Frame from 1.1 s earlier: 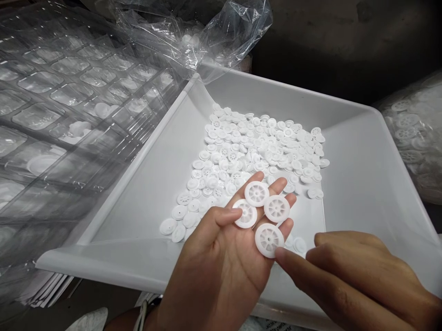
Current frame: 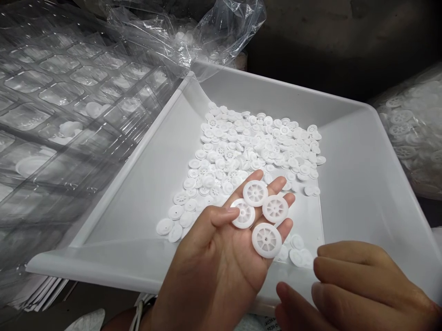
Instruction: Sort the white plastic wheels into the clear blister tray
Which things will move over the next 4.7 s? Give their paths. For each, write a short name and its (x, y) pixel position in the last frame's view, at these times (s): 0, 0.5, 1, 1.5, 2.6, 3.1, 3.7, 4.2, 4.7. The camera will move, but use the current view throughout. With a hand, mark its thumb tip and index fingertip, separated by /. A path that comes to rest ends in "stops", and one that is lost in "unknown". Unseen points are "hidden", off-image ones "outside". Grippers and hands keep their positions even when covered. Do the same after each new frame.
four white plastic wheels: (260, 214) (265, 220) (267, 219) (267, 220) (266, 216) (256, 212) (358, 274) (289, 252) (304, 261)
left hand: (243, 198)/(252, 177) (246, 198)/(270, 175) (246, 201)/(271, 179) (246, 201)/(267, 179) (244, 189)/(273, 179) (248, 201)/(250, 178) (358, 280)/(362, 212) (291, 254)/(283, 181) (265, 231)/(271, 164)

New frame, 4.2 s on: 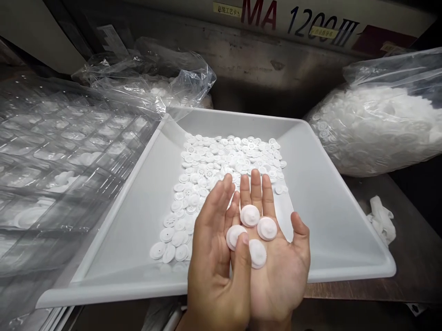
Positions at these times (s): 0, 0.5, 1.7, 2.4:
four white plastic wheels: (253, 234) (260, 234) (248, 251) (242, 237)
left hand: (248, 230)/(223, 184) (225, 216)/(218, 176) (236, 218)/(255, 195) (243, 216)/(248, 187)
right hand: (295, 211)/(268, 175) (307, 218)/(281, 172) (247, 236)/(249, 191) (255, 237)/(260, 220)

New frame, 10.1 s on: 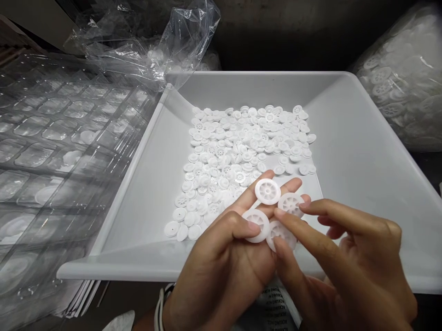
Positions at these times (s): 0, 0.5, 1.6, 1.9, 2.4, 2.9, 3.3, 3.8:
four white plastic wheels: (274, 216) (274, 217) (279, 212) (277, 211) (277, 212) (309, 202) (296, 211) (292, 213)
left hand: (268, 221)/(278, 173) (269, 221)/(272, 171) (263, 211)/(280, 175) (252, 201)/(274, 174) (249, 196)/(277, 173) (364, 244)/(366, 186) (296, 218)/(294, 156) (300, 217)/(295, 150)
right hand: (280, 230)/(277, 218) (290, 228)/(292, 216) (266, 247)/(269, 223) (295, 239)/(295, 230) (284, 239)/(288, 231) (389, 259)/(333, 171) (371, 204)/(317, 149) (367, 204)/(301, 150)

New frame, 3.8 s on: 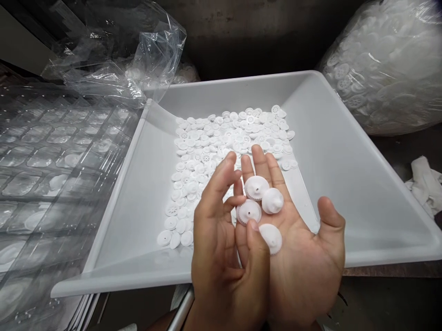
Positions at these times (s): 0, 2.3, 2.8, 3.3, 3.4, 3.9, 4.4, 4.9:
four white plastic wheels: (262, 210) hidden outside (56, 122) (67, 125) hidden hidden hidden
right hand: (320, 194)/(267, 151) (222, 254)/(215, 209) (244, 244)/(240, 226) (242, 241)/(243, 230) (245, 242)/(246, 231) (240, 240)/(241, 234) (270, 198)/(265, 178) (226, 235)/(233, 225)

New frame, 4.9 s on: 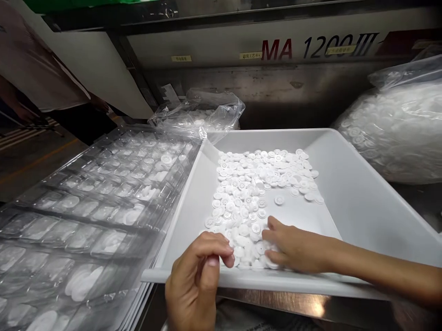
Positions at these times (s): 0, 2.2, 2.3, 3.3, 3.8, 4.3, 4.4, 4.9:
handful of white plastic wheels: hidden (259, 232) (261, 232) (268, 236) (262, 231) stops
left hand: (218, 254)/(231, 260) (254, 209)/(248, 195) (255, 207)/(251, 194) (262, 209)/(270, 189) (259, 211)/(256, 196) (260, 213)/(249, 203) stops

